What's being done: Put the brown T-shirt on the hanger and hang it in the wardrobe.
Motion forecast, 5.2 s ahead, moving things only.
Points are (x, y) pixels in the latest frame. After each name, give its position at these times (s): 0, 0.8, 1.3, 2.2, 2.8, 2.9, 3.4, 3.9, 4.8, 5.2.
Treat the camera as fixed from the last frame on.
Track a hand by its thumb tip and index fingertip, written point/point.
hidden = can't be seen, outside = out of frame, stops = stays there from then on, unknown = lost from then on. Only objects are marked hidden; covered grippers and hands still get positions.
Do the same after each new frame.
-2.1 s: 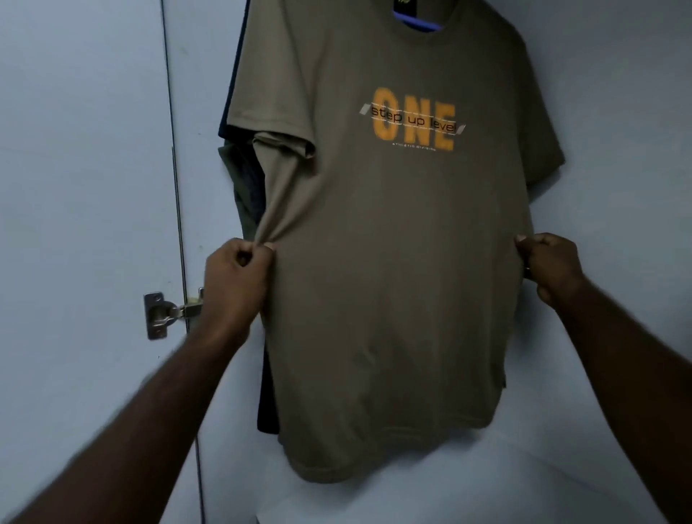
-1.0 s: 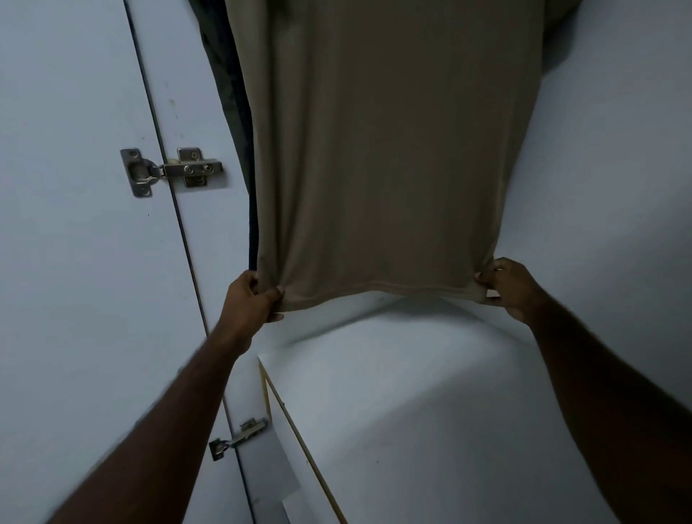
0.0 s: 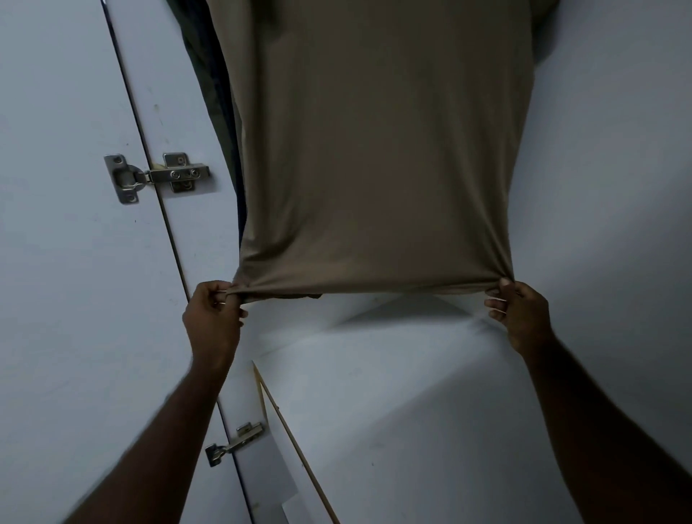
brown T-shirt with orange print: (381, 97) (384, 110) (380, 106) (369, 103) (359, 18) (359, 23) (357, 37) (358, 116) hidden hidden
left hand: (233, 290)/(230, 288) (226, 310)/(231, 291) (215, 312)/(229, 299) (384, 21)/(373, 16) outside outside outside outside outside unknown
right hand: (504, 281)/(496, 288) (513, 297)/(514, 299) (528, 300)/(524, 298) (442, 37)/(440, 45) outside outside outside outside unknown

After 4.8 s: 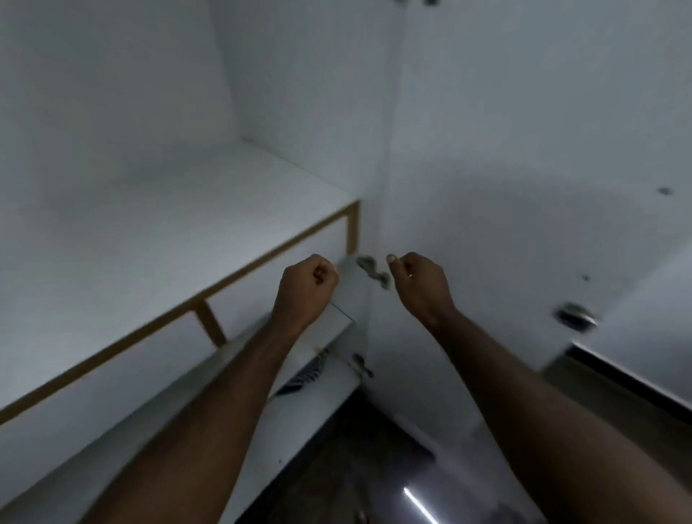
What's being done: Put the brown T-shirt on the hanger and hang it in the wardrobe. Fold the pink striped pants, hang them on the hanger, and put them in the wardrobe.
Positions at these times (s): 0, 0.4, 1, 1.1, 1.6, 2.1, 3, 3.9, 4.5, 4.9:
left hand: (332, 274)/(330, 282) (527, 435)/(512, 445) outside outside unknown
right hand: (392, 256)/(399, 281) (612, 493)/(601, 523) unknown

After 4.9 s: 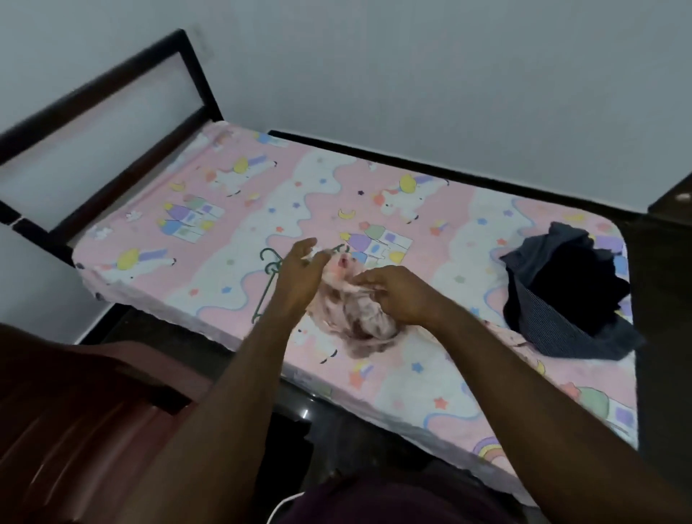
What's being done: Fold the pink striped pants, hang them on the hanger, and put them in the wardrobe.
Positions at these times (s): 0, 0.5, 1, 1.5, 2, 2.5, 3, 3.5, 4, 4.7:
pink striped floral pants: (359, 311) (394, 340) (400, 290) (407, 290) (414, 297) (382, 160) (357, 70) (389, 100) (396, 114) (404, 111)
left hand: (329, 254)/(318, 240) (383, 304)/(380, 291) (345, 199)/(353, 189) (371, 175)/(373, 165) (286, 248)/(294, 241) outside outside outside outside outside
right hand: (378, 293)/(354, 282) (406, 281)/(379, 268) (457, 249)/(456, 234) (399, 223)/(398, 213) (493, 177)/(480, 168) outside outside outside outside outside

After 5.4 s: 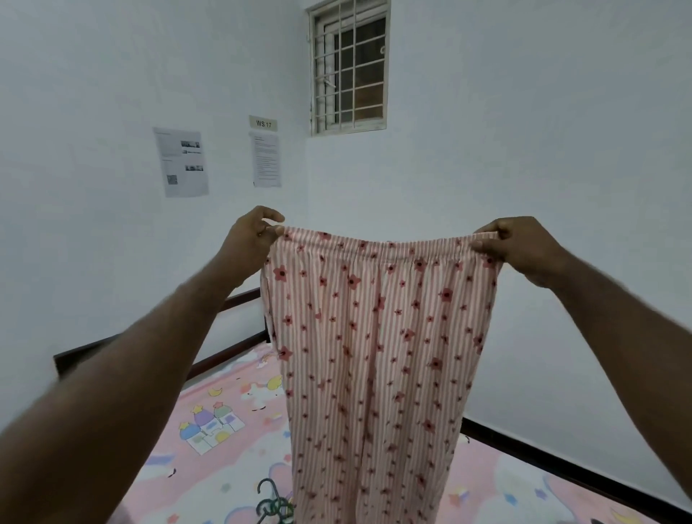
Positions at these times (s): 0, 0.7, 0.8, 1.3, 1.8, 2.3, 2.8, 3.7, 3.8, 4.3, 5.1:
pink striped floral pants: (375, 394) (386, 388) (389, 392) (388, 490) outside outside outside (381, 432) (376, 376) (354, 337) (299, 512)
left hand: (282, 226)/(283, 225) (271, 224)/(275, 235) (267, 231)/(272, 243) (371, 364)/(372, 366) (370, 446)/(376, 443) (364, 459)/(369, 457) (354, 461)/(365, 459) (307, 302)/(318, 297) (299, 245)/(320, 237) (276, 168)/(286, 152) (335, 410)/(317, 400)
right hand: (471, 247)/(474, 242) (484, 229)/(480, 231) (493, 231)/(485, 233) (395, 367)/(397, 364) (385, 454)/(383, 444) (388, 513)/(371, 479) (432, 517)/(430, 511) (397, 310)/(411, 303) (394, 249)/(399, 232) (384, 175)/(391, 174) (330, 388)/(333, 384)

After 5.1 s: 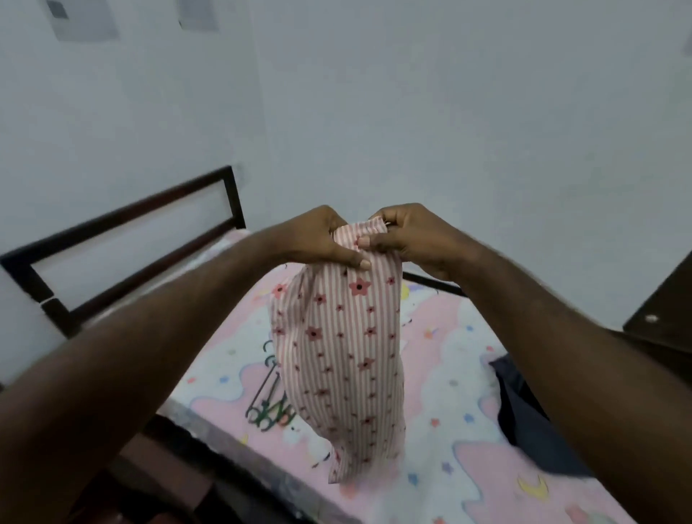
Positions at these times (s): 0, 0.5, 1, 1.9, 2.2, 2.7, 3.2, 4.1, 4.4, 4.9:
pink striped floral pants: (346, 351) (343, 354) (334, 321) (366, 241) (403, 248) (462, 184) (390, 390) (406, 387) (429, 373) (428, 376)
left hand: (368, 266)/(344, 260) (375, 269)/(347, 268) (292, 221)/(273, 219) (287, 122)/(286, 120) (351, 112)/(343, 115) (397, 80)/(382, 90) (292, 435)/(297, 418) (376, 357)/(377, 348) (400, 362)/(387, 354) (381, 390)/(372, 380)
right hand: (361, 246)/(362, 242) (394, 336)/(391, 358) (410, 292)/(404, 282) (449, 201)/(447, 206) (469, 212)/(469, 217) (535, 140)/(542, 151) (433, 418)/(432, 411) (416, 468)/(422, 473) (442, 405)/(442, 411) (432, 423)/(437, 430)

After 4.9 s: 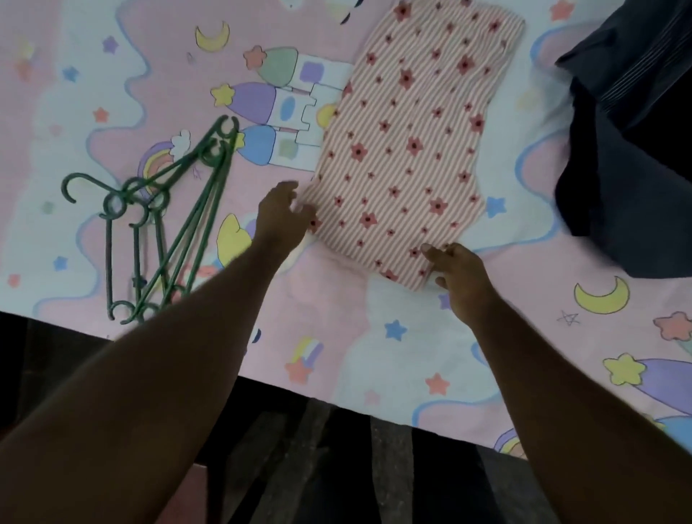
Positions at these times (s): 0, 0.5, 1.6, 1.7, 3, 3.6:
pink striped floral pants: (409, 140) (404, 149) (393, 165) (392, 166) (364, 232) (380, 250)
left hand: (312, 208)/(295, 188) (311, 216)/(300, 212) (303, 232)/(299, 234) (304, 234)/(299, 232) (167, 253)/(174, 270) (255, 297)/(237, 292)
right hand: (419, 245)/(430, 250) (415, 258)/(419, 252) (399, 292)/(406, 291) (399, 288)/(402, 290) outside (495, 309)/(530, 299)

